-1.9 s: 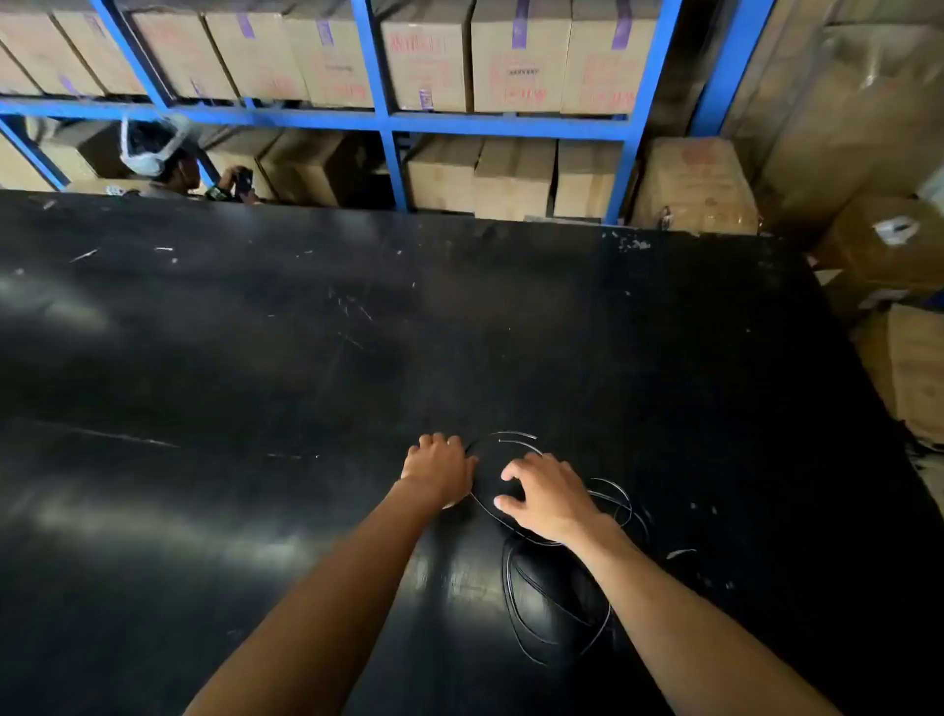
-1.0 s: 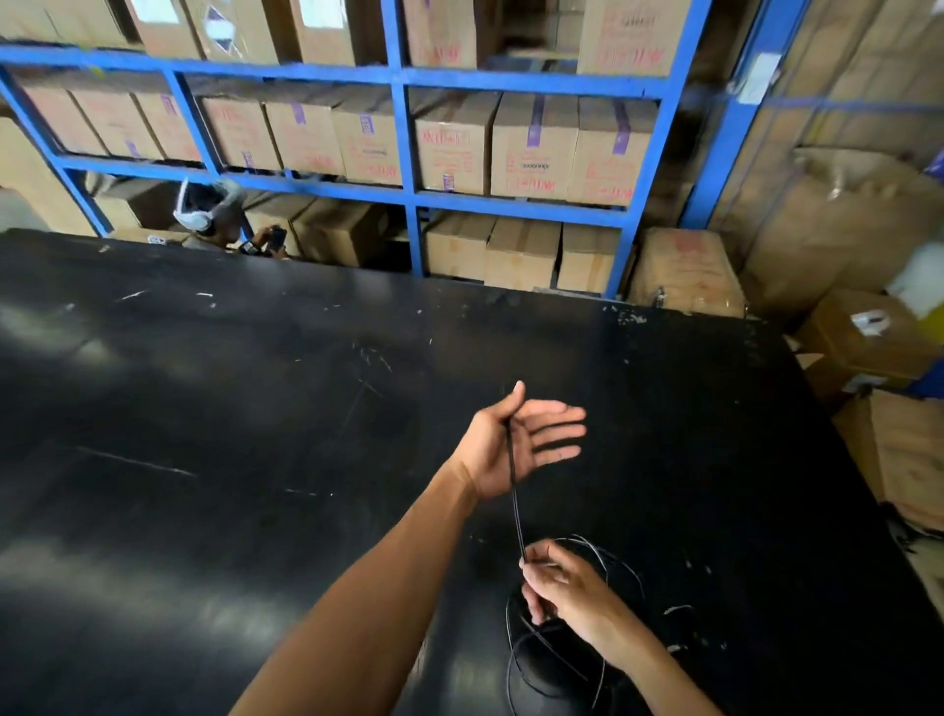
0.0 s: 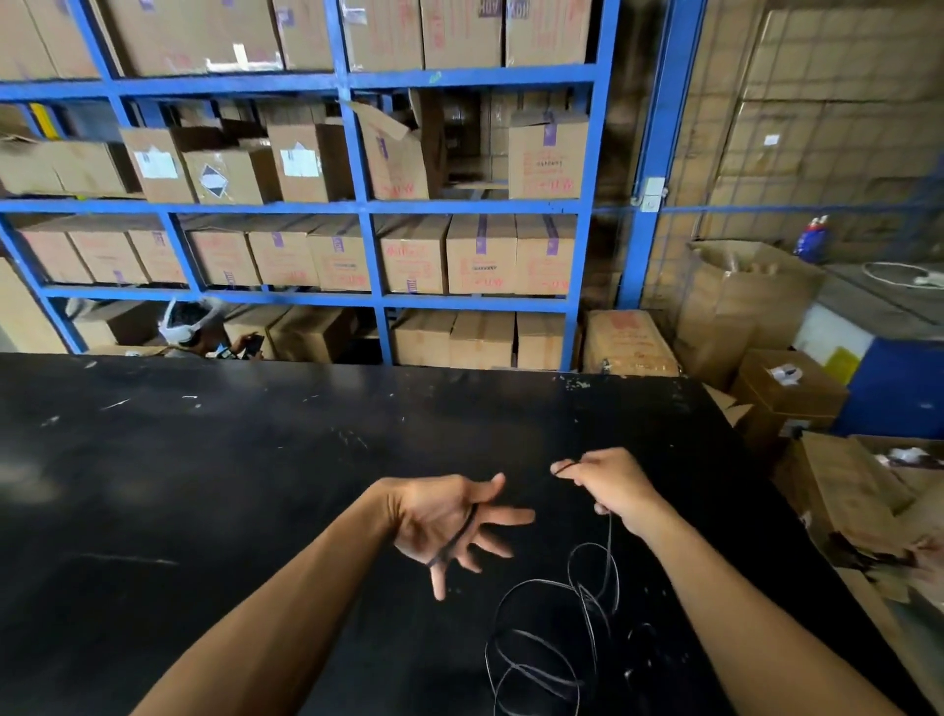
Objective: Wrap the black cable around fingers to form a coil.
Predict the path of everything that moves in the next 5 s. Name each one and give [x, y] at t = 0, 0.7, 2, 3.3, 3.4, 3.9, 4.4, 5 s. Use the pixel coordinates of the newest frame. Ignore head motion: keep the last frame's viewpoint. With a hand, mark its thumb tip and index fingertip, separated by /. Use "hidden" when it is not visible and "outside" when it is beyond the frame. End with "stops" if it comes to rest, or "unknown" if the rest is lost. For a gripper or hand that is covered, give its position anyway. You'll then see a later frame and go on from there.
black cable: [553, 613] [498, 516] [498, 470] [502, 432] [510, 455] [491, 497] [490, 430] [462, 452]
left hand: [508, 476]/[535, 517] [449, 362]/[505, 363] [404, 329]/[451, 312] [468, 354]/[528, 355] [487, 376]/[552, 387] [479, 425]/[518, 452] [459, 361]/[519, 364] [448, 394]/[481, 419]
right hand: [552, 470]/[571, 486] [502, 504]/[523, 555] [503, 515]/[508, 464] [508, 514]/[501, 551] [515, 503]/[528, 531] [530, 430]/[524, 443] [509, 502]/[503, 546] [506, 475]/[520, 505]

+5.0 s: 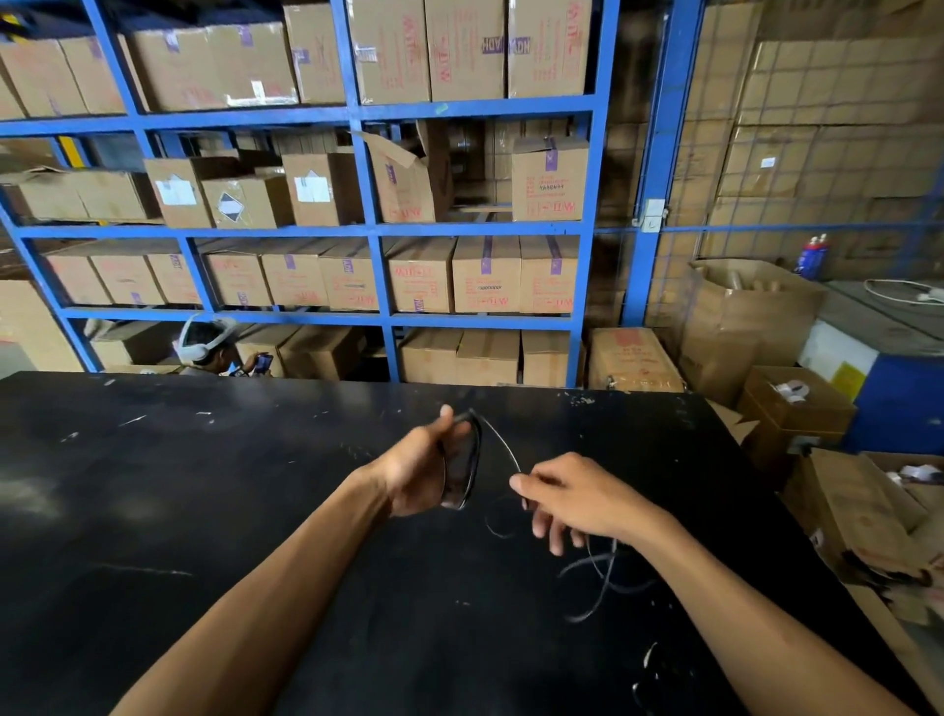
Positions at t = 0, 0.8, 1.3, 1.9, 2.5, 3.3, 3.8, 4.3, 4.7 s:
black cable: [469, 461] [504, 547] [472, 426] [508, 545] [469, 424] [489, 496] [521, 461] [522, 537] [519, 496]
left hand: [456, 406]/[487, 429] [513, 460]/[552, 503] [438, 388]/[482, 396] [513, 458]/[561, 506] [437, 381]/[473, 390] [476, 435]/[502, 471] [491, 397]/[551, 412] [515, 461]/[557, 512] [492, 434]/[547, 460]
right hand: [511, 482]/[526, 512] [535, 464]/[551, 461] [505, 496]/[496, 519] [525, 507]/[539, 515] [519, 503]/[505, 534] [556, 446]/[550, 444] [528, 537]/[517, 542] [554, 457]/[547, 462] [526, 478]/[534, 456]

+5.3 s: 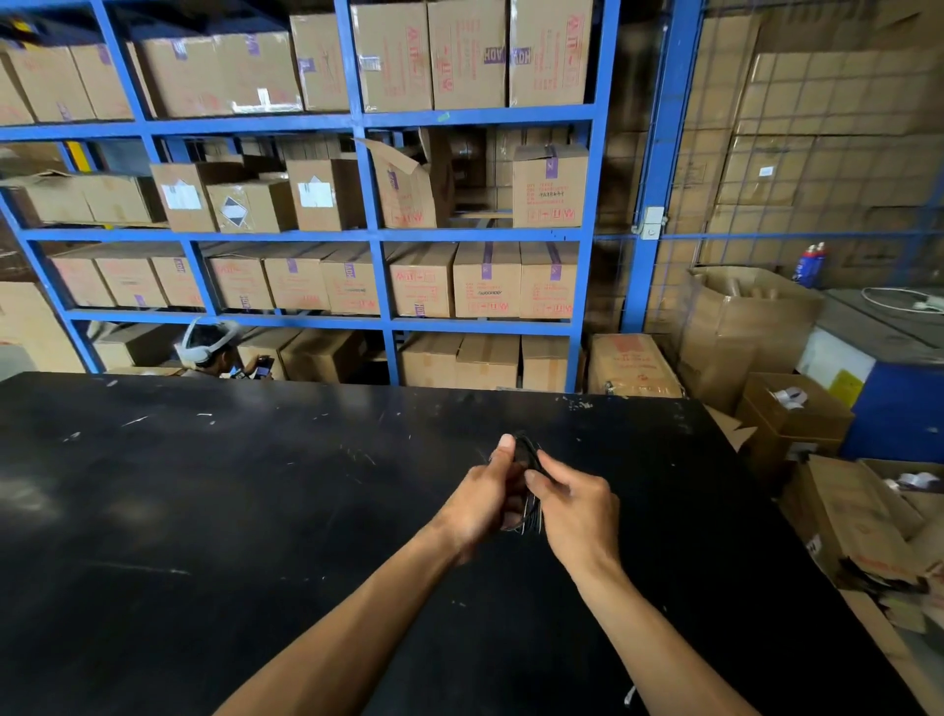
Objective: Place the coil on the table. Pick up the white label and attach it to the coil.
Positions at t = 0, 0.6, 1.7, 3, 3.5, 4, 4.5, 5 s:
black cable: [525, 487] [528, 461] [532, 498] [541, 517] [544, 525] [545, 522] [542, 516] [536, 595]
left hand: [509, 432]/[543, 478] [532, 457]/[540, 498] [515, 437]/[519, 484] [524, 438]/[540, 462] [545, 483]/[558, 482] [524, 493]/[536, 492] [519, 498]/[532, 497] [516, 569]/[528, 568]
right hand: [531, 476]/[540, 452] [544, 474]/[550, 451] [544, 451]/[530, 416] [549, 469]/[542, 468] [574, 466]/[552, 472] [554, 516]/[551, 502] [577, 514]/[566, 487] [600, 663]/[594, 648]

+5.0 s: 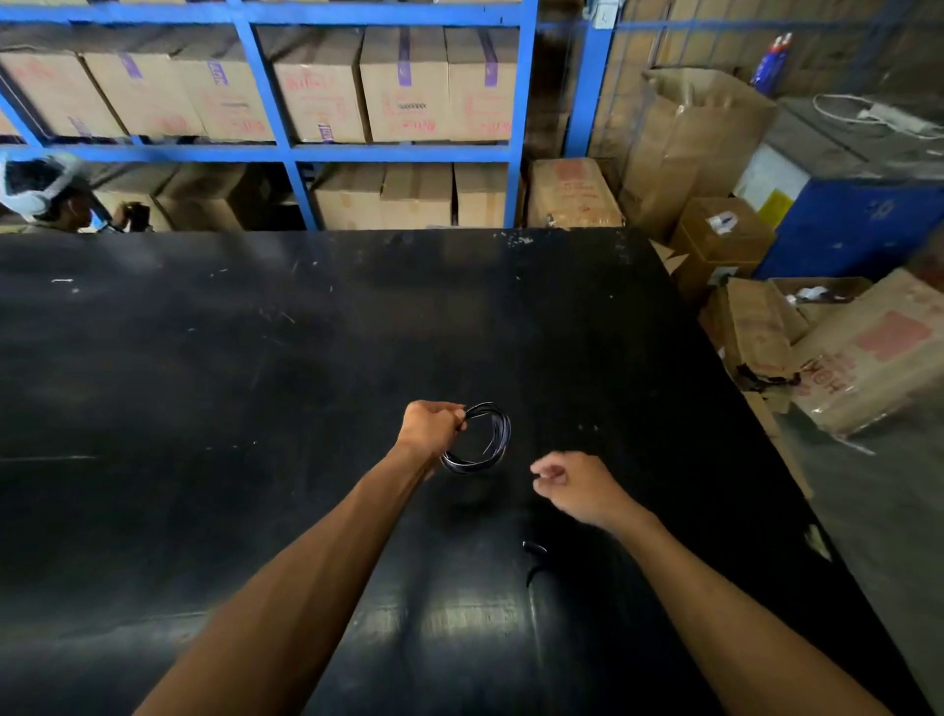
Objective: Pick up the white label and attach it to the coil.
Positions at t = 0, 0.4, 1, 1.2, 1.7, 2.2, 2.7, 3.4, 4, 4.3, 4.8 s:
black cable: [476, 437] [474, 478] [495, 507] [491, 506] [480, 505] [473, 487] [498, 466] [508, 417] [524, 419] [510, 432] [507, 435]
white label with black tie: [534, 548] [523, 536] [513, 450] [501, 460] [486, 473] [472, 451] [507, 431] [507, 388] [534, 391] [520, 408] [515, 410]
white label with black tie: [563, 502] [563, 502] [563, 502] [563, 502] [563, 502] [563, 502] [563, 502] [563, 502] [563, 502] [563, 503] [566, 467]
left hand: [456, 416]/[467, 414] [457, 458]/[467, 454] [487, 477]/[477, 439] [481, 478]/[487, 454] [465, 475]/[471, 482] [460, 455]/[471, 453] [482, 449]/[489, 431] [493, 435]/[494, 437] [513, 433]/[510, 433] [500, 446]/[493, 444] [501, 447]/[494, 447]
right hand: [538, 487]/[532, 475] [544, 544]/[543, 554] [527, 430]/[526, 426] [508, 450]/[503, 445] [493, 454]/[478, 453] [494, 471]/[492, 456] [519, 433]/[505, 412] [513, 421]/[519, 426] [547, 406]/[543, 428] [565, 488]/[578, 491] [576, 465]/[557, 457]

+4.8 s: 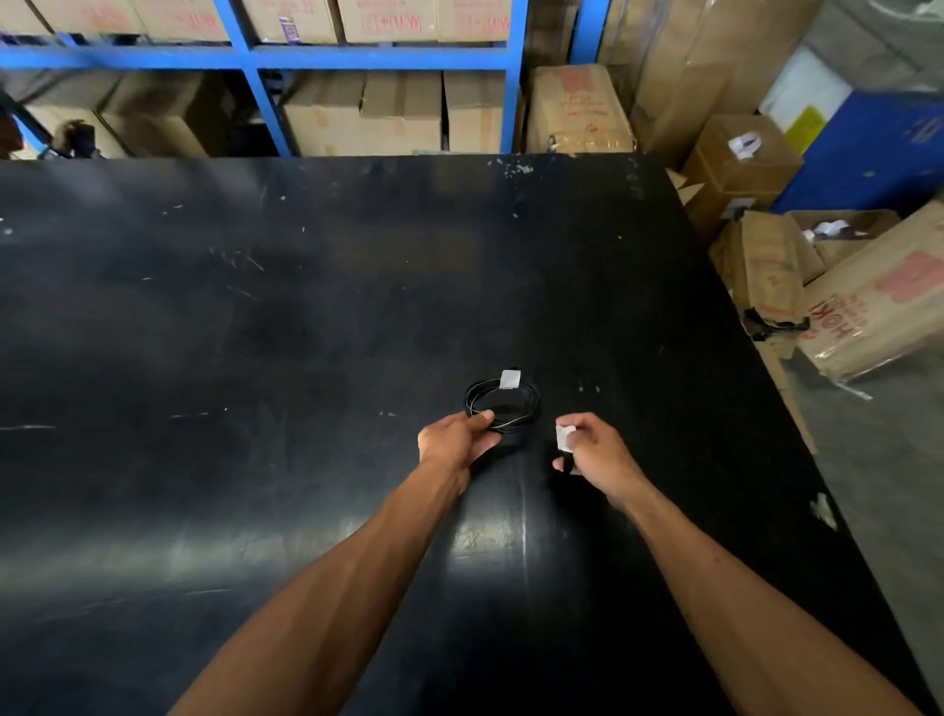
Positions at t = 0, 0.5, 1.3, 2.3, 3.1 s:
black cable: [501, 403] [510, 383] [520, 368] [526, 370] [544, 432]
white label with black tie: [510, 379] [518, 356] [519, 338] [535, 340] [566, 433]
white label with black tie: [565, 438] [515, 397] [523, 382] [528, 393] [515, 410]
left hand: [494, 418]/[486, 416] [502, 406]/[500, 399] [519, 390]/[514, 394] [517, 398]/[504, 390] [518, 418]/[521, 425]
right hand: [576, 436]/[556, 427] [525, 410]/[547, 390] [533, 411]/[548, 381] [556, 400]/[543, 374] [574, 430]/[576, 412]

